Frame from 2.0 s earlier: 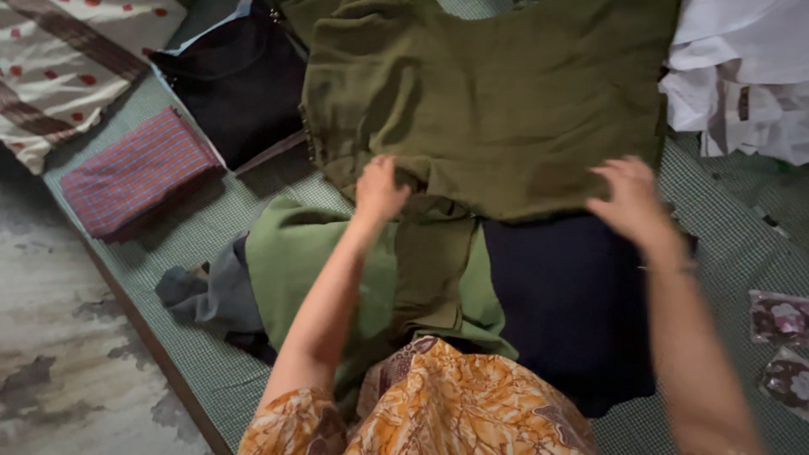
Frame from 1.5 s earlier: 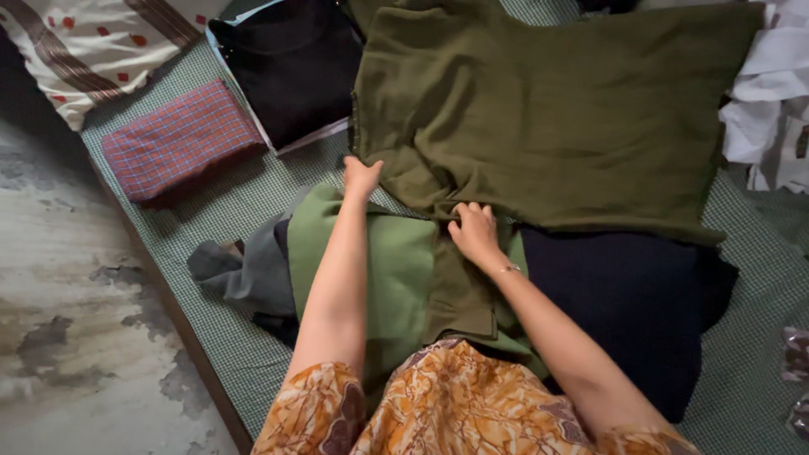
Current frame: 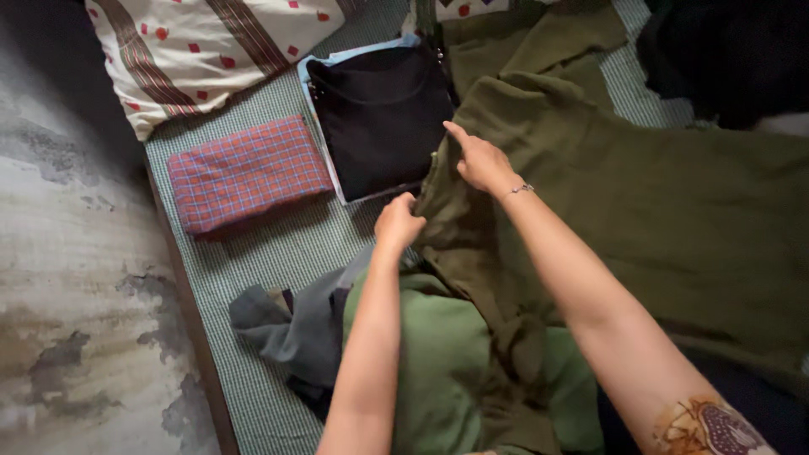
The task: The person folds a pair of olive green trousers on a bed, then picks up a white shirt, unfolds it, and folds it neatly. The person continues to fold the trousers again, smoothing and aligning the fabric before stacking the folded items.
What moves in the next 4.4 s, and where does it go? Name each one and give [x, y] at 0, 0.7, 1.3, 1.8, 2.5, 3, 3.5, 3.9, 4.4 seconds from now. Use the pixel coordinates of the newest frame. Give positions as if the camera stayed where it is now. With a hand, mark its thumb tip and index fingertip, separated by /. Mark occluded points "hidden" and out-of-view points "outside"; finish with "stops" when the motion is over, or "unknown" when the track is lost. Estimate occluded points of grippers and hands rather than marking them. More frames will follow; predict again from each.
olive green garment: [619, 221] [612, 230] [625, 228] [631, 222] [630, 214] [638, 226] [641, 215] [642, 217] [641, 224]
left hand: [421, 220]/[414, 206] [413, 221]/[407, 213] [444, 222]/[449, 219] [424, 187]/[425, 209] [419, 213]/[409, 199] [557, 252]/[579, 236] [566, 226]/[576, 212] [510, 232]/[498, 218] [423, 214]/[401, 214]
right hand: [465, 166]/[450, 126] [472, 151]/[475, 130] [498, 361]/[517, 334] [565, 251]/[547, 236] [667, 300]/[672, 278] [744, 361]/[754, 344] [802, 315]/outside [806, 362]/outside [782, 346]/[778, 344]

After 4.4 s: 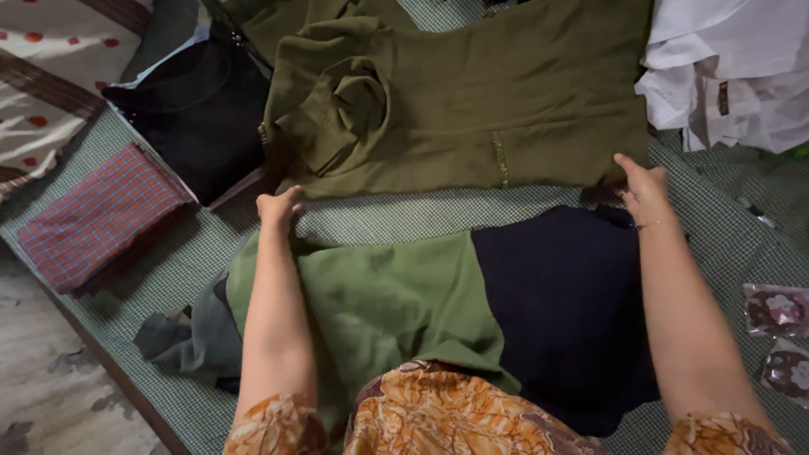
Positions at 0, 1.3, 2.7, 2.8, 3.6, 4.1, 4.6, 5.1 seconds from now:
olive green garment: [468, 107] [454, 102] [469, 138] [470, 137] [480, 140] [475, 141] stops
left hand: [295, 186]/[278, 195] [277, 181]/[278, 186] [285, 205]/[272, 213] [290, 204]/[270, 205] [284, 197]/[266, 187] [310, 216]/[295, 202] [304, 211]/[286, 200] [297, 208]/[290, 203]
right hand: [617, 156]/[619, 157] [623, 132]/[645, 118] [615, 175]/[651, 158] [616, 179]/[651, 160] [653, 175]/[683, 157] [597, 177]/[610, 181] [470, 178]/[473, 172] [435, 185]/[439, 171]

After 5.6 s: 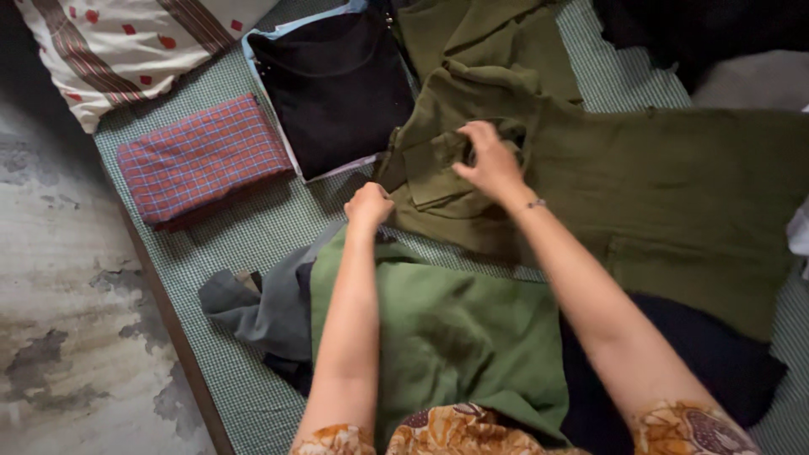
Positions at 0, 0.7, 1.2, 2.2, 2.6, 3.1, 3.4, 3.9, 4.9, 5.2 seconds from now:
olive green garment: [594, 196] [593, 200] [586, 202] [574, 195] [580, 195] [577, 192] [575, 191] [576, 193] [577, 189] [576, 197]
left hand: [387, 204]/[385, 196] [387, 200]/[387, 193] [389, 198]/[382, 187] [393, 197]/[386, 183] [397, 201]/[402, 197] [399, 205]/[401, 200] [398, 205]/[401, 199] [400, 205]/[402, 200] [394, 200]/[396, 195] [391, 192]/[391, 185]
right hand: [459, 166]/[466, 130] [664, 133]/[659, 137] [672, 245]/[684, 240] [704, 250]/[734, 241] [510, 182]/[524, 183] [499, 188]/[515, 197] [489, 185]/[486, 180] [498, 179]/[502, 177] [519, 162]/[525, 158] [580, 176]/[580, 164]

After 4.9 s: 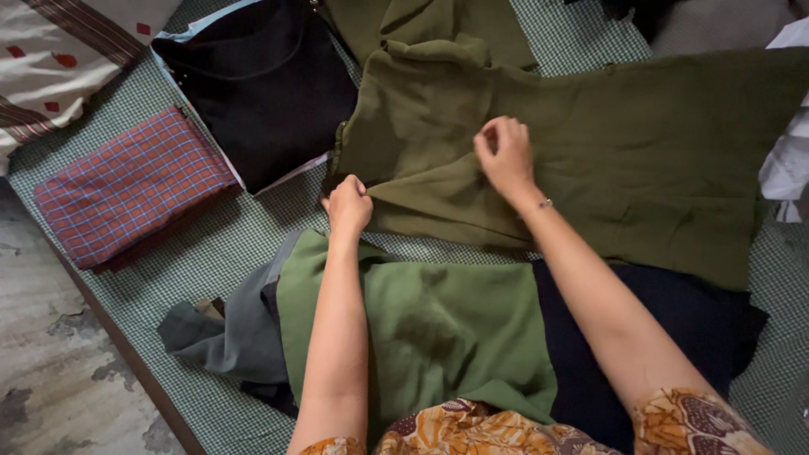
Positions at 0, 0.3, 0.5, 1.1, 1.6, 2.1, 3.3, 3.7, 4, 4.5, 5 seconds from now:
left hand: [359, 198]/[360, 192] [354, 190]/[354, 183] [352, 180]/[344, 178] [354, 184]/[345, 178] [353, 190]/[341, 180] [348, 205]/[329, 194] [349, 195]/[310, 178] [348, 196]/[307, 174] [348, 196]/[302, 168] [351, 199]/[307, 171] [350, 194]/[293, 158]
right hand: [483, 141]/[489, 136] [548, 148]/[546, 135] [614, 184]/[622, 168] [646, 209]/[667, 196] [664, 208]/[696, 189] [669, 210]/[683, 203] [670, 201]/[681, 201] [672, 201]/[682, 201] [671, 201]/[684, 199] [674, 203]/[690, 186] [673, 201]/[688, 185]

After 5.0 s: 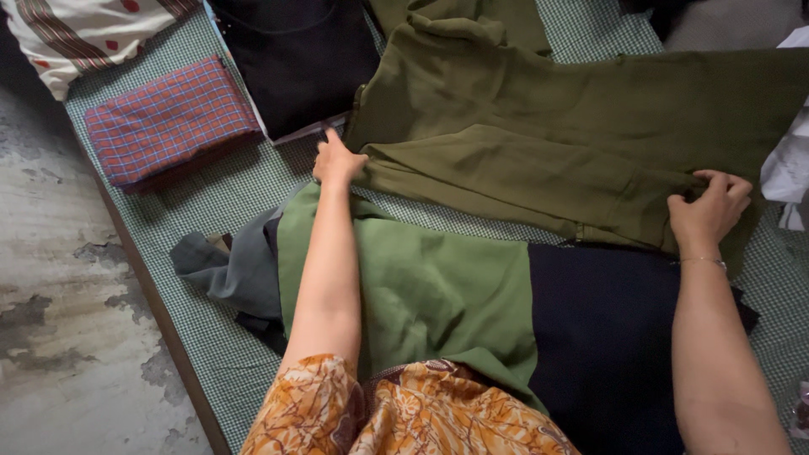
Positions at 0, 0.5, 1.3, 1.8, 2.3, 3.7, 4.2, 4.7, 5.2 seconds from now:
olive green garment: [551, 150] [552, 149] [532, 133] [532, 133] [532, 133] [532, 133] [553, 134] [551, 144] [549, 144]
left hand: [367, 160]/[319, 120] [372, 160]/[326, 124] [262, 115]/[278, 114] [272, 133]/[293, 131] [253, 136]/[271, 134] [312, 109]/[280, 111] [358, 117]/[326, 98] [403, 157]/[400, 155] [409, 159]/[403, 152]
right hand: [681, 202]/[697, 187] [688, 198]/[703, 183] [461, 141]/[461, 112] [332, 125]/[302, 78] [333, 135]/[309, 89] [519, 154]/[516, 148] [580, 202]/[585, 192] [604, 199]/[620, 192] [606, 191]/[622, 195]

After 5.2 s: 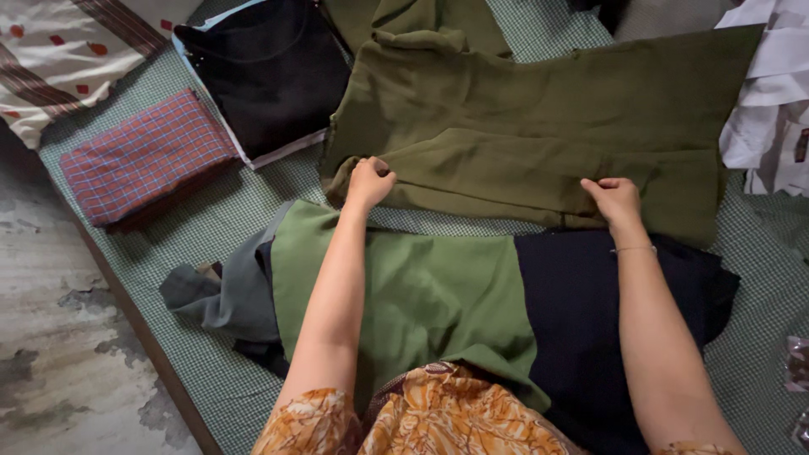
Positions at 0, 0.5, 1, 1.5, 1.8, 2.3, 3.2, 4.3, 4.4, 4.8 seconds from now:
olive green garment: [526, 144] [526, 140] [530, 142] [535, 138] [531, 140] [540, 146] [538, 132] [530, 130] [538, 127] [539, 125]
left hand: [392, 175]/[384, 168] [397, 183]/[386, 175] [401, 187]/[383, 168] [395, 179]/[370, 156] [386, 178]/[359, 155] [385, 166]/[361, 153] [478, 147]/[461, 126] [504, 152]/[514, 115] [533, 172]/[539, 135] [537, 177]/[541, 141]
right hand: [586, 183]/[601, 184] [578, 181]/[586, 180] [576, 184]/[599, 173] [585, 183]/[606, 177] [622, 185]/[653, 180] [650, 184]/[659, 191] [712, 186]/[734, 172] [725, 180]/[740, 176] [736, 178]/[760, 170] [690, 181]/[724, 148]

